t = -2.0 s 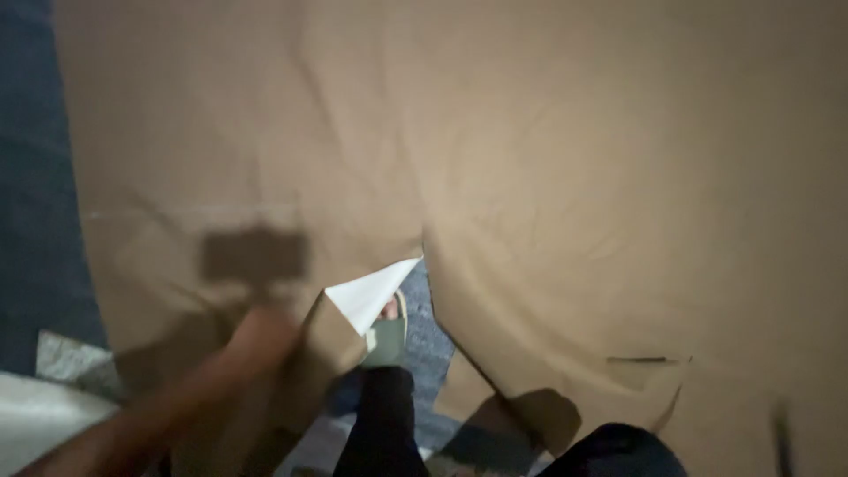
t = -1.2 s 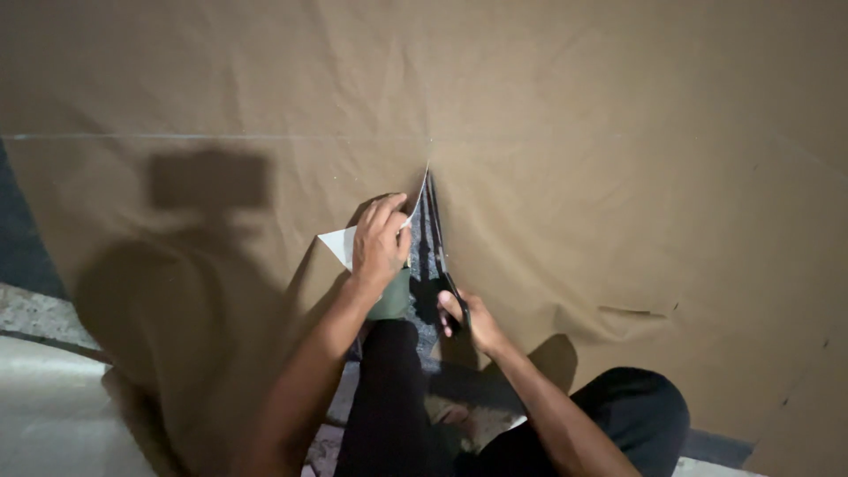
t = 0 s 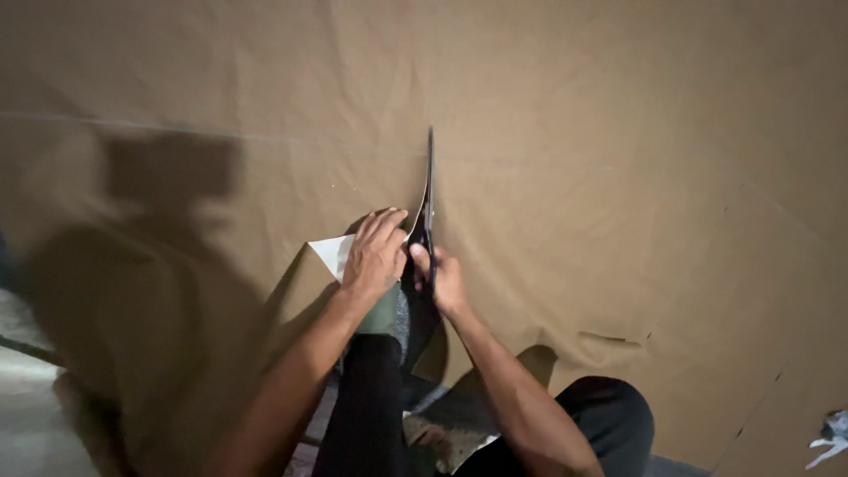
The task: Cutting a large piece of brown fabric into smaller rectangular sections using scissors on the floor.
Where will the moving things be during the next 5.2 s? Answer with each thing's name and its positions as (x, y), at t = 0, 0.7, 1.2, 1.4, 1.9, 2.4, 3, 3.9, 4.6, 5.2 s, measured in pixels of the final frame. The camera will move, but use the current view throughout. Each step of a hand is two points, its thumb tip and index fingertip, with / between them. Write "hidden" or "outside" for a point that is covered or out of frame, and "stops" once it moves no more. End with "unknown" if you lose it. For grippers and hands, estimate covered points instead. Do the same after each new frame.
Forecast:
black-handled tailor scissors: (429, 216) (430, 132) (415, 77) (410, 62) outside outside outside outside outside outside
left hand: (400, 245)/(402, 234) (403, 243)/(404, 232) (402, 243)/(402, 234) (405, 243)/(404, 235) (406, 214)/(396, 207) (361, 80)/(338, 60) (348, 94)/(324, 76) (356, 98)/(333, 82) (357, 100)/(333, 88) (360, 110)/(336, 98)
right hand: (415, 245)/(418, 264) (425, 175)/(423, 199) (426, 138)/(425, 165) (423, 126)/(424, 155) (418, 91)/(421, 122) (434, 88)/(436, 120) (416, 42)/(421, 70) outside/(416, 5) outside outside

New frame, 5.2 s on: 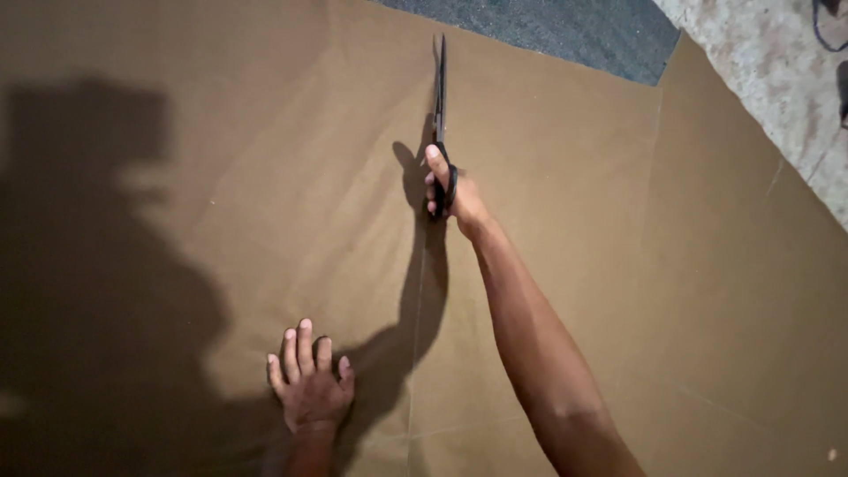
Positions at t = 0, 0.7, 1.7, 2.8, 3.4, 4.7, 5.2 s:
black-handled tailor scissors: (440, 133) (452, 171) outside outside outside outside outside
brown fabric piece with white backing: outside outside outside outside (37, 326) (141, 368) (111, 431)
notched brown fabric piece: (219, 225) (219, 225) (219, 225) (497, 255) (498, 282) (496, 336) (496, 336)
left hand: (343, 359)/(324, 339) (340, 365)/(323, 345) (240, 427)/(209, 395) unknown
right hand: (431, 152)/(429, 184) (440, 169)/(441, 195) (462, 411)/(490, 395) outside (484, 438)/(490, 435) outside outside

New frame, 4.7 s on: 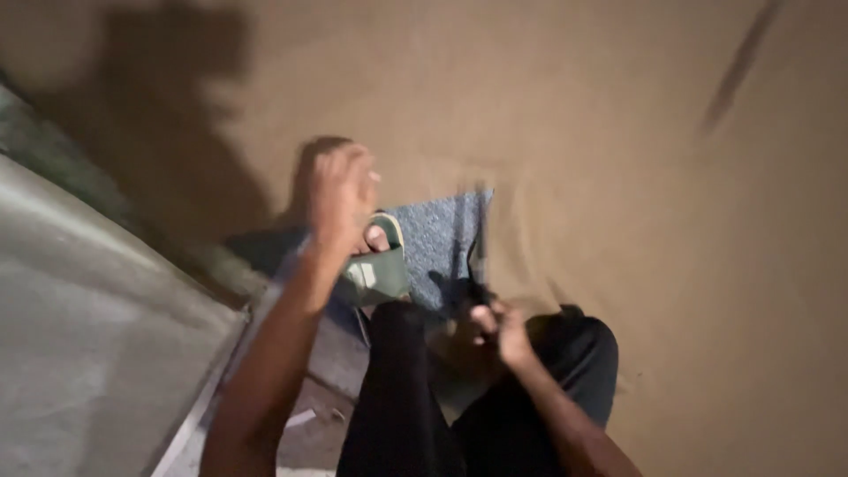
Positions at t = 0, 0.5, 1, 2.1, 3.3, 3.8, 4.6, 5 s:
black-handled tailor scissors: (478, 265) (360, 271) (326, 257) (278, 193) (302, 64) outside outside outside
brown fabric piece with white backing: (238, 99) (231, 150) (224, 159) (209, 121) (190, 80) (166, 50) (149, 17) (154, 15)
left hand: (364, 171)/(355, 152) (399, 197)/(397, 184) (397, 200)/(394, 200) stops
right hand: (489, 306)/(488, 316) (438, 301)/(446, 313) (421, 288)/(427, 294) (405, 244)/(411, 258) (390, 140)/(401, 167) (378, 90)/(390, 123) (359, 3)/(379, 47) outside/(379, 4)

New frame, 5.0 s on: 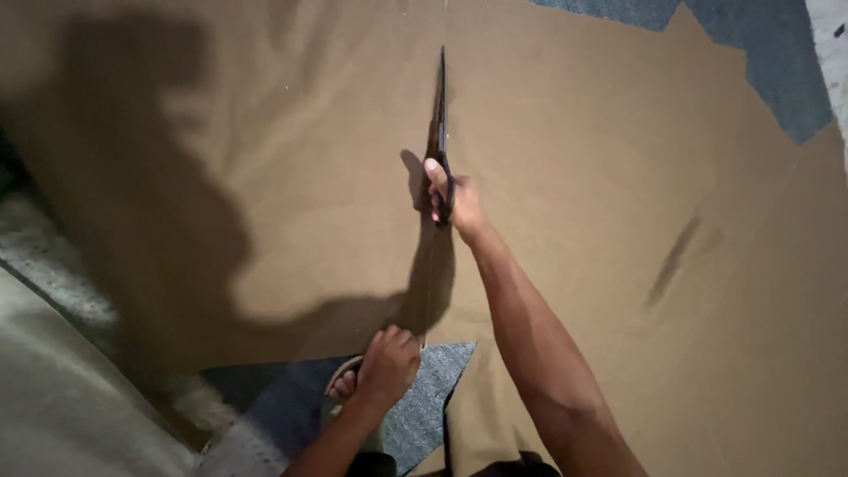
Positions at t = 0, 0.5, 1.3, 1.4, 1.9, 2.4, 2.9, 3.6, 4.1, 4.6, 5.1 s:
black-handled tailor scissors: (441, 138) (458, 107) (452, 143) (453, 140) (473, 74) (481, 55) (487, 51) (503, 412) (478, 464) stops
brown fabric piece with white backing: (245, 179) (257, 176) (263, 184) (262, 182) (278, 181) (278, 182) (278, 183) (249, 199) (219, 212) (434, 185) (578, 185)
notched brown fabric piece: (576, 179) (576, 179) (597, 190) (594, 189) (586, 212) stops
left hand: (418, 357)/(417, 353) (425, 362)/(422, 357) (428, 360)/(426, 356) (426, 361)/(424, 356) (429, 360)/(426, 354) (427, 360)/(423, 353) (423, 362)/(420, 356) (409, 346)/(403, 347) (365, 382)/(359, 377) (261, 281)/(267, 291) (431, 240)/(425, 225)
right hand: (430, 162)/(432, 195) (446, 132)/(447, 166) (445, 157)/(451, 195) (445, 165)/(451, 199) (466, 98)/(461, 136) (481, 77)/(459, 120) (481, 79)/(473, 115) (478, 443)/(487, 440) (365, 286)/(362, 263) (680, 244)/(678, 204) (686, 325)/(691, 330)

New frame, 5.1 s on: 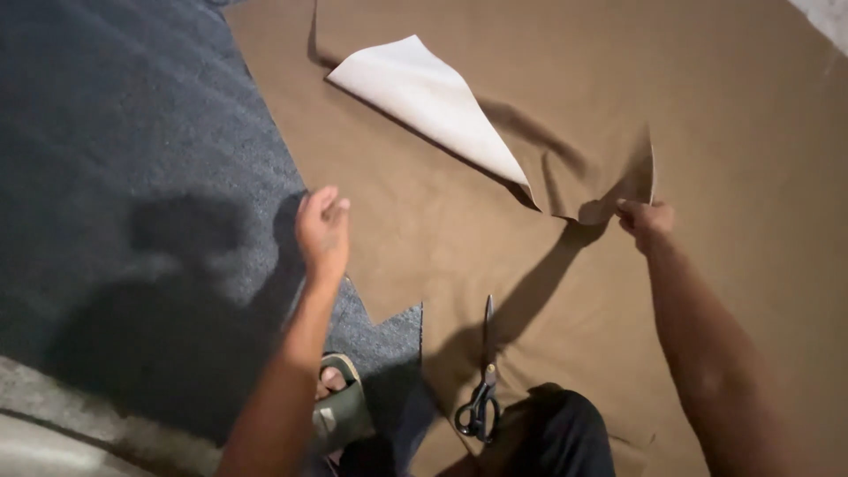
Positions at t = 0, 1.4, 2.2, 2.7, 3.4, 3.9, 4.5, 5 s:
brown fabric piece with white backing: (484, 99) (439, 122) (432, 102) (506, 122) (335, 286) (325, 295) (265, 164) (134, 198)
notched brown fabric piece: (384, 199) (419, 283) (338, 184) (345, 235) (395, 125) (345, 144) (380, 110) (161, 105)
left hand: (340, 203)/(329, 190) (356, 300)/(362, 291) (366, 291)/(331, 270) (344, 314)/(332, 294) (217, 296)/(174, 282) (244, 193)/(221, 171) outside (282, 310)/(241, 277)
right hand: (620, 202)/(626, 204) (627, 202)/(625, 207) (484, 225)/(476, 217) (614, 135)/(596, 121) (457, 355)/(449, 353) (483, 330)/(479, 321) (458, 299)/(459, 293) (268, 251)/(269, 234)

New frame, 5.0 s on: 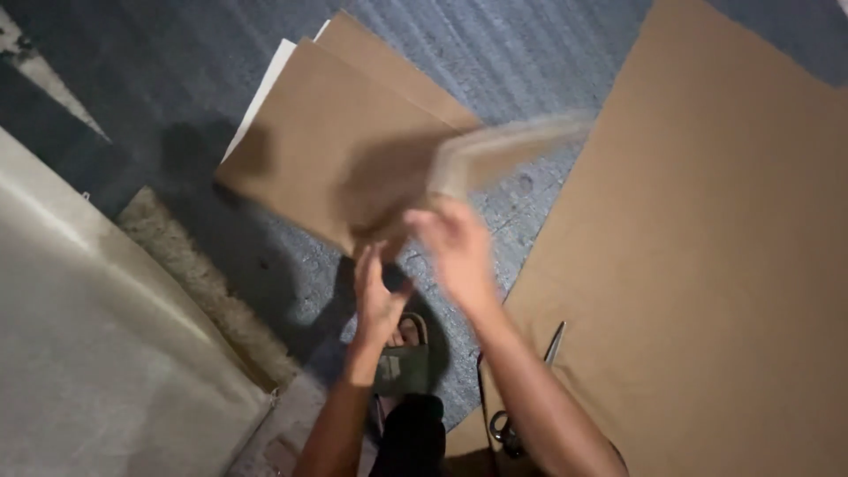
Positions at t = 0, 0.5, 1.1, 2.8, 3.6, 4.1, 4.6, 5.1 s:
black-handled tailor scissors: (533, 382) (562, 412) (599, 406) hidden outside outside (612, 453) (643, 467)
brown fabric piece with white backing: (351, 146) (378, 155) (318, 221) stops
notched brown fabric piece: (391, 66) (424, 52) hidden hidden hidden hidden hidden hidden
long brown fabric strip: (649, 238) (649, 238) (649, 344) (646, 226) (540, 216) stops
left hand: (409, 281)/(387, 238) (351, 226)/(327, 220) (353, 232)/(321, 206) unknown
right hand: (433, 230)/(437, 213) (537, 394)/(557, 376) (574, 390)/(587, 388) outside (622, 466)/(641, 470) outside (593, 457)/(578, 450) outside/(595, 469)

